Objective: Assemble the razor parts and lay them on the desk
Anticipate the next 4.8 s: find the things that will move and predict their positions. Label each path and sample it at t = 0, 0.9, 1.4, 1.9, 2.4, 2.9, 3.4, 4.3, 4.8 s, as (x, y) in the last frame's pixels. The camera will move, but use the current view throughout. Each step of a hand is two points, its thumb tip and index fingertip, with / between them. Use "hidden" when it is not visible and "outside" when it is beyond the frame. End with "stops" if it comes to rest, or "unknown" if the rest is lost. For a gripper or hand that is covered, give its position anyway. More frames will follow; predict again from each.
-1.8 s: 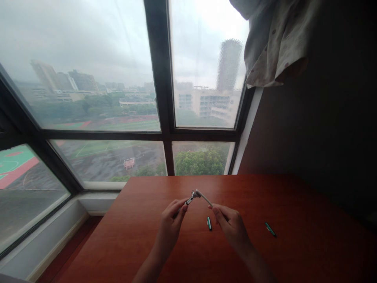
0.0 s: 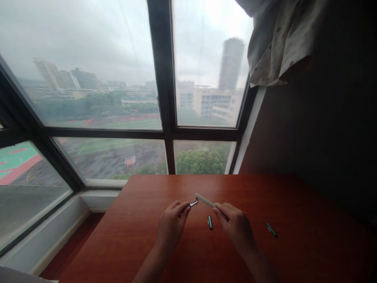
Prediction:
white toothbrush: (215, 208) (215, 209) (215, 208) (217, 208) (215, 211) (214, 210) (215, 211) (215, 211) (213, 215)
right hand: (216, 209)/(213, 207) (216, 210)/(213, 209) (216, 210)/(213, 211) (217, 207)/(213, 216) (215, 206)/(212, 220) (215, 206)/(212, 220) (215, 205)/(212, 218) (215, 207)/(212, 220) (213, 208)/(209, 222)

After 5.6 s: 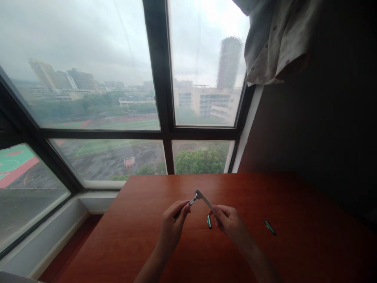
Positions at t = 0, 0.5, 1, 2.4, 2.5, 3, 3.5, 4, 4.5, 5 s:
white toothbrush: (214, 211) (214, 209) (213, 206) (238, 199) (246, 201) (254, 223) (254, 224) (256, 224) stops
right hand: (214, 205)/(210, 218) (214, 206)/(209, 214) (214, 206)/(209, 212) (236, 196)/(232, 198) (242, 199)/(240, 199) (249, 217)/(253, 221) (252, 216)/(254, 221) (252, 217)/(255, 220) (252, 216)/(255, 220) (216, 229)/(208, 212)

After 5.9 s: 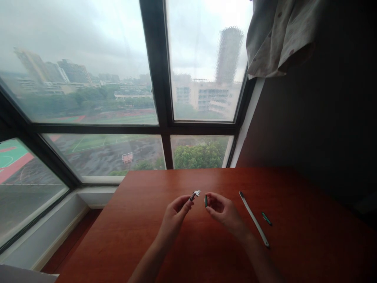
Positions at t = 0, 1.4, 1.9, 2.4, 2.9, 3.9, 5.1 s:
silver and black razor handle: (189, 202) (196, 207) (197, 208) (198, 210) (198, 211) (194, 205) (197, 205)
green and black razor cartridge: (206, 201) (210, 201) (212, 202) (215, 204) (215, 206) (202, 193) (208, 198)
left hand: (194, 203)/(194, 199) (201, 211)/(201, 206) (201, 212)/(203, 209) (201, 214)/(204, 211) (201, 215)/(206, 212) (197, 205)/(197, 205) (200, 210)/(198, 207)
right hand: (207, 209)/(205, 196) (212, 209)/(209, 193) (213, 212)/(211, 193) (216, 217)/(212, 195) (215, 220)/(211, 198) (209, 205)/(206, 198) (210, 203)/(206, 194)

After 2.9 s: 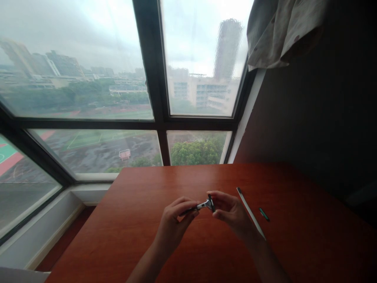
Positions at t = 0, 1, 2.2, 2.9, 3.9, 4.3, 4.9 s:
silver and black razor handle: (194, 208) (190, 202) (193, 202) (196, 210) (239, 207) (241, 208) (245, 210)
green and black razor cartridge: (211, 204) (198, 190) (205, 195) (199, 190) (232, 192) (233, 193) (235, 193)
left hand: (197, 212)/(202, 208) (193, 202)/(194, 202) (197, 207)/(195, 204) (198, 206)/(198, 201) (195, 208)/(199, 206) (197, 211)/(200, 207) (197, 211)/(201, 208)
right hand: (212, 217)/(208, 195) (206, 202)/(203, 195) (207, 200)/(203, 191) (195, 209)/(192, 207) (241, 205)/(242, 208) (243, 206)/(243, 209) (240, 200)/(244, 206)

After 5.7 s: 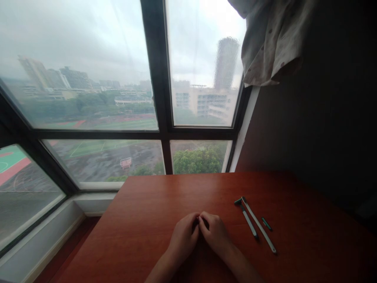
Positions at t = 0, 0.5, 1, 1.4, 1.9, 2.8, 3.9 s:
left hand: (197, 225)/(205, 220) (197, 225)/(206, 220) (197, 225)/(205, 221) (198, 223)/(204, 226) (197, 223)/(202, 228) stops

